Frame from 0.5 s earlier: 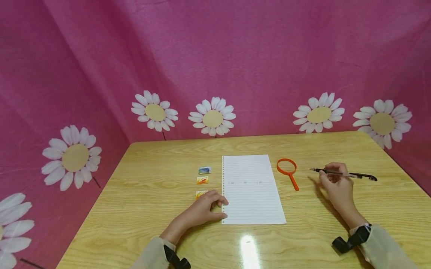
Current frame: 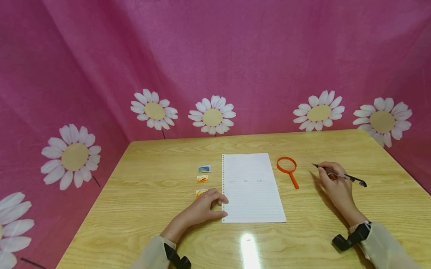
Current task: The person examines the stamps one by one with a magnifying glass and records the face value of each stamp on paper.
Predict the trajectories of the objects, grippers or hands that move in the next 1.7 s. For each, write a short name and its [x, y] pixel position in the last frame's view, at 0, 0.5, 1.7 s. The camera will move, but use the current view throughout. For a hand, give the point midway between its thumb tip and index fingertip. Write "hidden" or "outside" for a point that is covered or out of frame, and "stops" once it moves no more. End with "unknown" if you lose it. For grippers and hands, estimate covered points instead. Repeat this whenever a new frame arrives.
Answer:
black pen: [340, 175] [338, 176] [317, 175]
right hand: [317, 165] [322, 162] [308, 158]

